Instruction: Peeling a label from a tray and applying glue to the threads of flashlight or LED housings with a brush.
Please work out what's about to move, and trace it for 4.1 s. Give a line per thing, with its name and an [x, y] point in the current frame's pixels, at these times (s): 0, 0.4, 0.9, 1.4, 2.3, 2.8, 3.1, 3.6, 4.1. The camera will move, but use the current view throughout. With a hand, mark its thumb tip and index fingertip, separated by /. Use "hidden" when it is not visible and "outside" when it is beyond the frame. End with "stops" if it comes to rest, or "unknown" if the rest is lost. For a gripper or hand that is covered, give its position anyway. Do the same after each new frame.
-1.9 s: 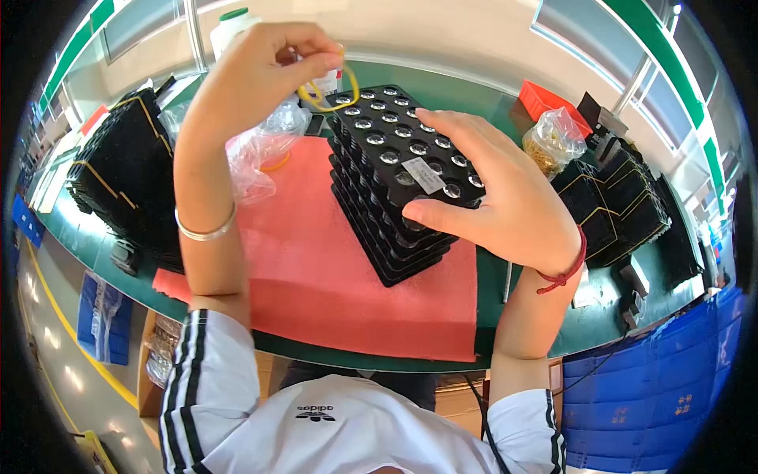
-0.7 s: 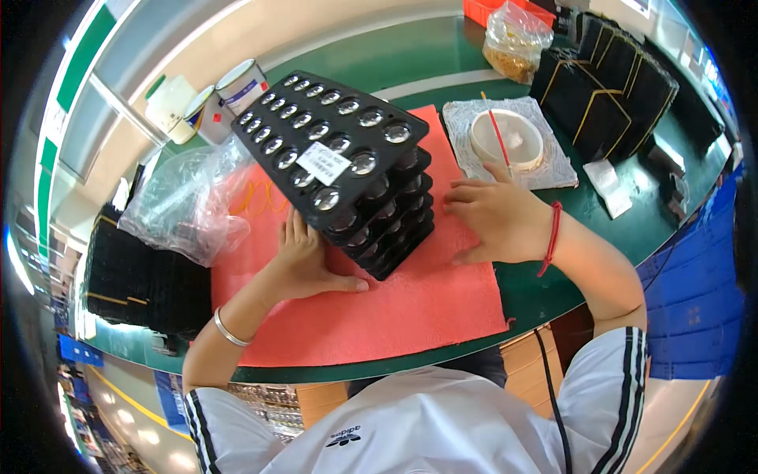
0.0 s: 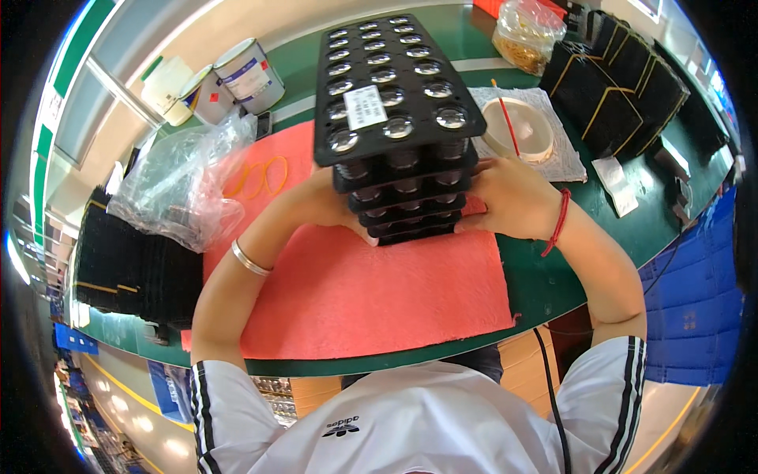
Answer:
stack of black trays with LED housings: [403, 166] [418, 156] [402, 157] stops
black perforated tray: [385, 81] [406, 74] [391, 72] [384, 63] outside [256, 7] [186, 28] [202, 9] outside
white paper label: [365, 107] [404, 100] [396, 104] [393, 97] [322, 174] [291, 163] [234, 166] [249, 166] [263, 164]
left hand: [368, 251]/[392, 184] [318, 164]/[327, 146] [325, 71]/[309, 112] [321, 54]/[299, 91] [141, 40]/outside [124, 61]/outside [60, 98]/outside [113, 101]/outside [127, 102]/outside
right hand: [464, 226]/[469, 199] [477, 216]/[488, 192] [448, 40]/[475, 64] [445, 37]/[475, 61] outside outside [326, 216]/outside [322, 190]/outside [346, 169]/[382, 142]

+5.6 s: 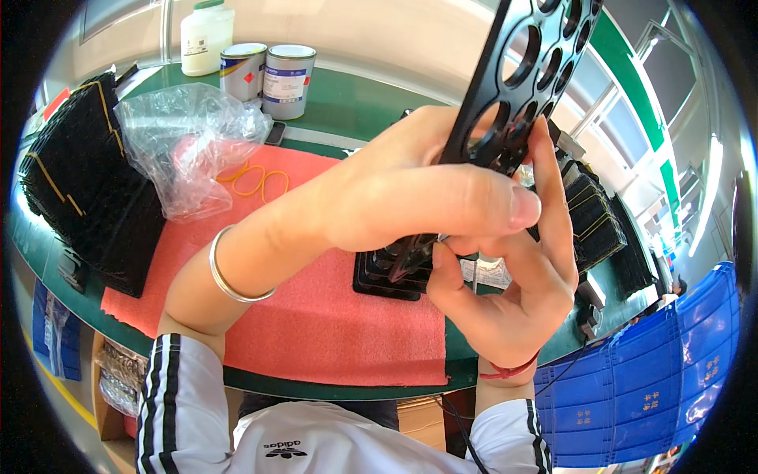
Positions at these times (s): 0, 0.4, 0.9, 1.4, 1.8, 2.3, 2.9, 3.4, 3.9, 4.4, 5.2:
black perforated tray: [509, 113] [508, 112] [510, 109] [504, 103] [511, 102] [506, 100] [488, 103] [504, 102] [542, 124] [524, 109] [485, 126]
white paper label: [443, 238] [445, 230] [456, 227] [445, 209] [445, 212] [468, 198] [442, 195] [449, 209] [462, 232] [476, 257] [530, 222]
left hand: [533, 184]/[537, 165] [526, 195]/[521, 196] [509, 189]/[509, 189] [513, 156]/[514, 177] [527, 149]/[523, 179] [504, 142]/[521, 166] [466, 114]/[501, 110] [497, 152]/[519, 140] [526, 258]/[540, 206] [488, 175]/[524, 142] [477, 108]/[516, 95]
right hand: [473, 251]/[483, 220] [478, 242]/[489, 239] [488, 244]/[494, 236] [471, 240]/[478, 229] [478, 233]/[502, 220] [516, 213]/[532, 205] [439, 242]/[478, 192] [474, 218]/[484, 186] [479, 251]/[492, 216] [501, 245]/[509, 230] [522, 224]/[524, 219]

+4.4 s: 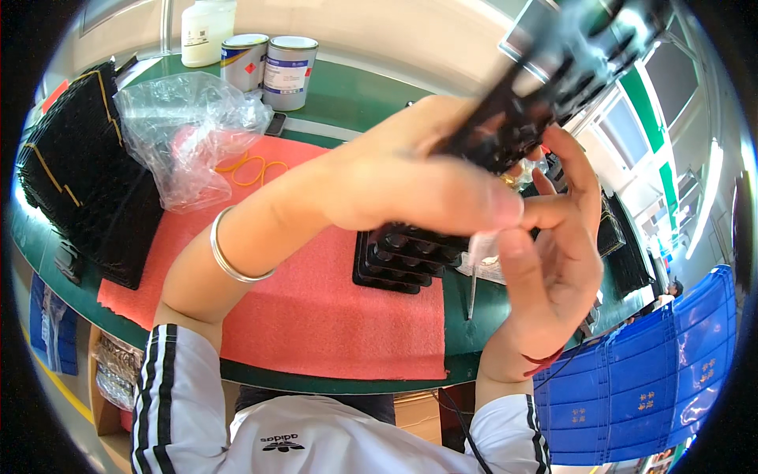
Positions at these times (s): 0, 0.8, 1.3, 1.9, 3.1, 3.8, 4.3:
black perforated tray: [533, 101] [493, 117] [498, 122] [485, 120] [496, 122] [482, 120] [485, 120]
white paper label: [481, 249] [537, 214] [520, 220] [497, 204] [480, 191] [536, 198] [542, 211]
left hand: [498, 164]/[532, 135] [486, 98]/[524, 88] [453, 94]/[506, 89] [447, 76]/[504, 79] [461, 107]/[507, 108] [456, 71]/[509, 116] [471, 91]/[519, 109]
right hand: [507, 236]/[514, 223] [530, 216]/[530, 211] [507, 222]/[522, 210] [500, 202]/[509, 200] [496, 195]/[509, 197] [558, 178]/[528, 174] [557, 194]/[534, 180]

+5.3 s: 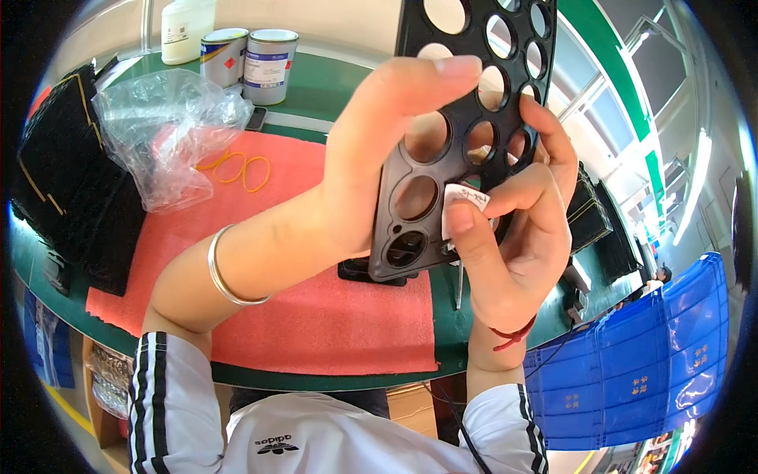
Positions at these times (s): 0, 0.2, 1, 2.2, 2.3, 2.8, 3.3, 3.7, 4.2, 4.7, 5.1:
black perforated tray: [474, 116] [475, 113] [550, 108] [493, 115] [485, 113] [521, 117] [492, 106] [485, 108] [511, 125] [503, 123] [418, 76]
white paper label: [462, 204] [557, 209] hidden [440, 233] [447, 248] [446, 245] [445, 234] [460, 287] [457, 260] [458, 225] [519, 192]
left hand: [432, 61]/[506, 78] [432, 41]/[524, 78] [438, 55]/[524, 100] [468, 43]/[543, 105] [457, 26]/[544, 99] [467, 95]/[526, 111] [458, 41]/[546, 100] [442, 36]/[552, 114] [479, 51]/[558, 138] [477, 51]/[539, 116] [396, 59]/[483, 63]
right hand: [465, 206]/[494, 215] [553, 215]/[552, 208] [465, 238]/[517, 192] [451, 228]/[488, 232] [441, 263]/[485, 266] [459, 231]/[490, 237] [434, 251]/[462, 257] [436, 293]/[477, 321] [459, 253]/[497, 285] [475, 226]/[515, 229] [515, 205]/[556, 188]

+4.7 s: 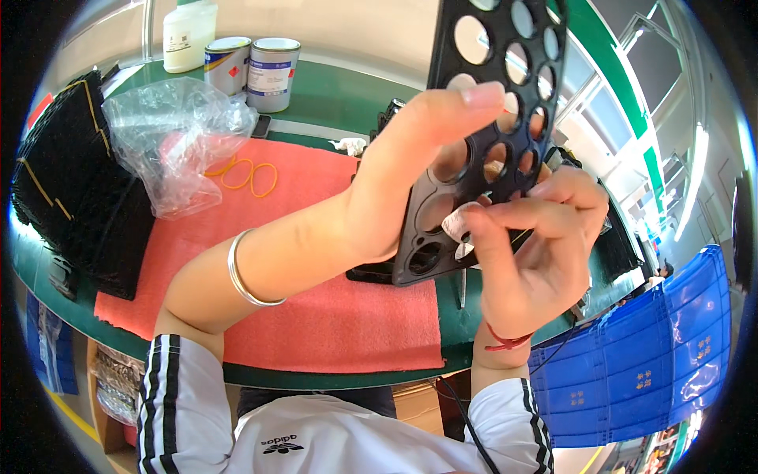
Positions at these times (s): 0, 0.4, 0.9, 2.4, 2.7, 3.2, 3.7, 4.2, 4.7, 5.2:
black perforated tray: [497, 128] [422, 88] [386, 131] [386, 108] [401, 132] [324, 102] [333, 115] [346, 132] [325, 167] [316, 148]
white paper label: [459, 222] [515, 190] [432, 222] [485, 204] [437, 223] [428, 321] [427, 241] [432, 255] [471, 282] [483, 311]
left hand: [473, 66]/[531, 120] [405, 75]/[479, 73] [382, 194]/[457, 84] [343, 157]/[460, 33] [330, 211]/[470, 46] [292, 154]/[432, 188] unknown
right hand: [475, 221]/[512, 223] [511, 202]/[548, 184] [452, 223]/[476, 207] [471, 233]/[530, 140] [461, 230]/[484, 208] [454, 300]/[481, 310] [448, 250]/[471, 245] [446, 259]/[467, 266] [423, 303]/[496, 283] [447, 298]/[503, 288]

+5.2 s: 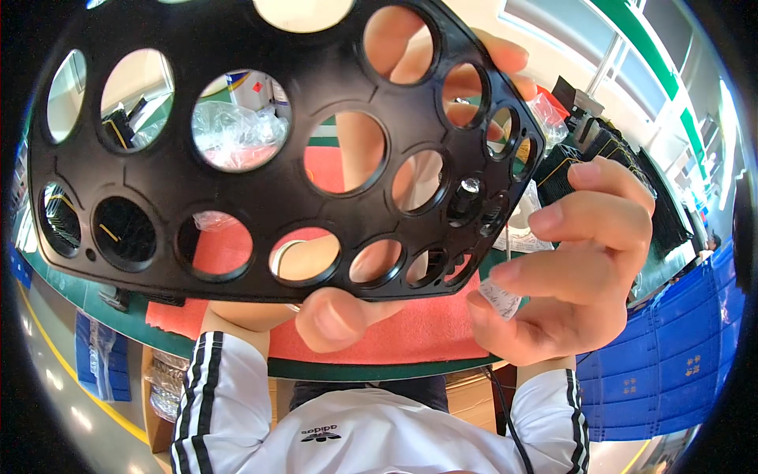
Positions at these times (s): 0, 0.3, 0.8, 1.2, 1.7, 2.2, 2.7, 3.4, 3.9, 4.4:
black perforated tray: [328, 148] [326, 172] [324, 140] [311, 131] [332, 153] [349, 147] [342, 117] [348, 108] [309, 314] [320, 324]
white paper label: [501, 296] [480, 263] [451, 249] [466, 242] [455, 228] [462, 227] [493, 227] [620, 169] [489, 350] [401, 340]
left hand: [251, 192]/[336, 158] [235, 197]/[314, 166] [241, 198]/[313, 171] [235, 218]/[305, 190] [267, 212]/[337, 184] [335, 218]/[405, 195] [441, 228]/[467, 201] [396, 203]/[412, 177] [346, 347]/[358, 334] [360, 358]/[348, 343]
right hand: [466, 283]/[518, 270] [459, 272]/[500, 266] [468, 260]/[472, 233] [490, 251]/[495, 234] [484, 243]/[483, 233] [485, 251]/[491, 233] [516, 239]/[517, 217] [614, 203]/[622, 154] [479, 355]/[527, 323] [413, 348]/[408, 342]

